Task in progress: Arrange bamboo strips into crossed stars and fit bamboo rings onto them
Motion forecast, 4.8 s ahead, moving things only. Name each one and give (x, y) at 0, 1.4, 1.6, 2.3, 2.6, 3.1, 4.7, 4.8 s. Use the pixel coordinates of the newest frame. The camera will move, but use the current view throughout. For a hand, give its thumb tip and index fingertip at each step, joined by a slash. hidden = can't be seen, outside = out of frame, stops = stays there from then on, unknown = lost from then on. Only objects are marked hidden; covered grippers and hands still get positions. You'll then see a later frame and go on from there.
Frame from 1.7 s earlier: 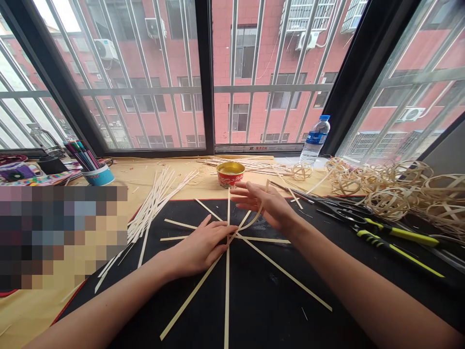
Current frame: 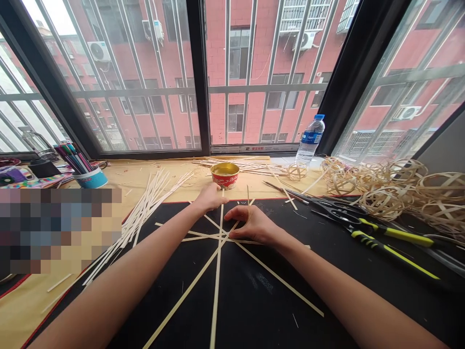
left hand: (227, 192)/(224, 189) (200, 184)/(196, 184) (198, 184)/(195, 186) (198, 179)/(198, 174) (193, 175)/(203, 175) (211, 164)/(209, 178) (206, 304)/(204, 318) (210, 302)/(222, 311)
right hand: (229, 238)/(226, 221) (230, 238)/(226, 225) (230, 239)/(226, 224) (234, 239)/(218, 213) (234, 238)/(218, 213) (235, 239)/(219, 220) (232, 215)/(230, 206) (232, 214)/(229, 206)

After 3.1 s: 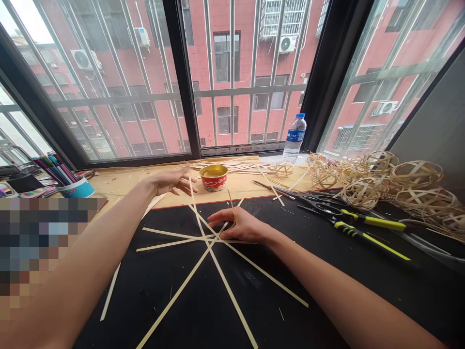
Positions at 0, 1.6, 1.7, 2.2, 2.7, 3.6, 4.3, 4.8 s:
left hand: (197, 168)/(197, 182) (190, 307)/(189, 322) (194, 305)/(207, 313) (207, 275)/(209, 271) (200, 279)/(204, 277) (197, 274)/(213, 268) (200, 264)/(208, 269) (205, 268)/(214, 270)
right hand: (223, 240)/(207, 222) (219, 217)/(218, 209) (220, 216)/(216, 209) (219, 218)/(216, 208) (216, 221)/(216, 211) (215, 218)/(219, 213) stops

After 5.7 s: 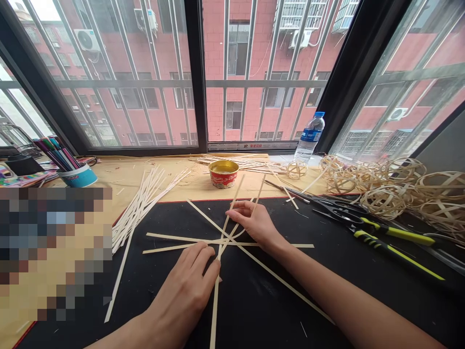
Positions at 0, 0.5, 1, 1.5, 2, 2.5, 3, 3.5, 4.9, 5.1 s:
flat bamboo strip: (220, 247) (220, 248) (220, 248) (220, 248) (220, 248) (220, 248) (213, 250) (207, 250) hidden hidden
flat bamboo strip: (223, 247) (223, 247) (223, 247) (223, 247) (223, 247) (223, 247) (223, 247) (203, 255) hidden hidden
flat bamboo strip: (230, 243) (230, 243) (230, 243) (230, 243) (230, 243) (232, 242) (236, 241) (229, 233) hidden hidden
bunch of bamboo strips: hidden hidden hidden hidden hidden hidden hidden hidden (217, 244) (230, 247)
left hand: (213, 268)/(222, 270) (213, 273)/(224, 263) (210, 274)/(222, 264) (215, 275)/(228, 263) (199, 276)/(229, 266) (176, 253)/(186, 258) (193, 238)/(195, 236) (208, 260)/(212, 241) (172, 218)/(177, 205) (169, 219)/(173, 205)
right hand: (227, 213)/(229, 208) (256, 220)/(265, 208) (249, 209)/(261, 203) (244, 214)/(257, 211) (259, 205)/(263, 210) (267, 227)/(270, 230) (280, 234)/(281, 238) (273, 226)/(272, 225) (244, 259)/(240, 244) (246, 260)/(242, 252)

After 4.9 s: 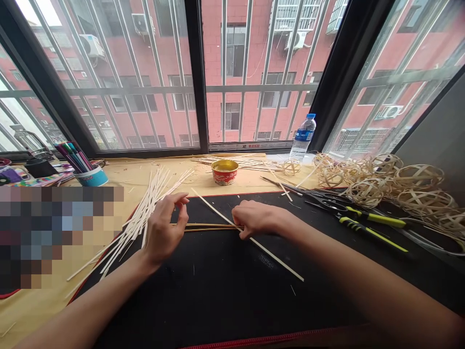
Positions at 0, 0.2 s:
bunch of bamboo strips: (222, 227) (233, 231)

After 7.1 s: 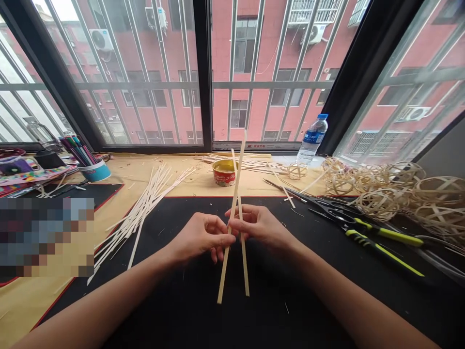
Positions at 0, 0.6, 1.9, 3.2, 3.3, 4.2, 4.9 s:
bunch of bamboo strips: (232, 221) (236, 215) (235, 226) (224, 175) (218, 185) (212, 191) (207, 193)
left hand: (241, 239)/(229, 239) (236, 230)/(229, 237) (240, 242)/(231, 246) (221, 213)/(221, 215) (217, 210)/(219, 211) (219, 207)/(215, 212) (216, 208)/(212, 214)
right hand: (226, 221)/(227, 218) (227, 220)/(230, 223) (230, 226)/(233, 228) (258, 187)/(258, 193) (269, 180)/(266, 184) (254, 212)/(252, 214) (259, 190)/(256, 189)

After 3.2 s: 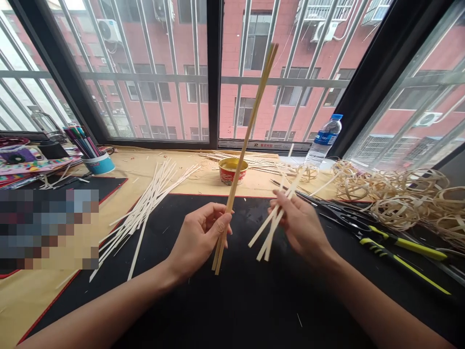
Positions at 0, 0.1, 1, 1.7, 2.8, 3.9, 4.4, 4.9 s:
flat bamboo strip: hidden hidden hidden hidden hidden hidden (338, 173) (260, 222)
bunch of bamboo strips: (237, 174) (231, 184) (223, 190) (218, 193) (228, 202) (249, 201) (239, 180) (185, 154)
left hand: (234, 215)/(232, 217) (230, 211)/(230, 213) (231, 209)/(225, 213) (228, 209)/(222, 215) (240, 224)/(228, 226) (249, 237)/(232, 231) (231, 209)/(229, 215) (194, 180)/(190, 178)
right hand: (273, 189)/(271, 195) (287, 181)/(280, 185) (263, 214)/(261, 216) (269, 192)/(266, 190) (260, 219)/(259, 216) (247, 209)/(247, 216) (329, 166)/(337, 169) (261, 227)/(263, 233)

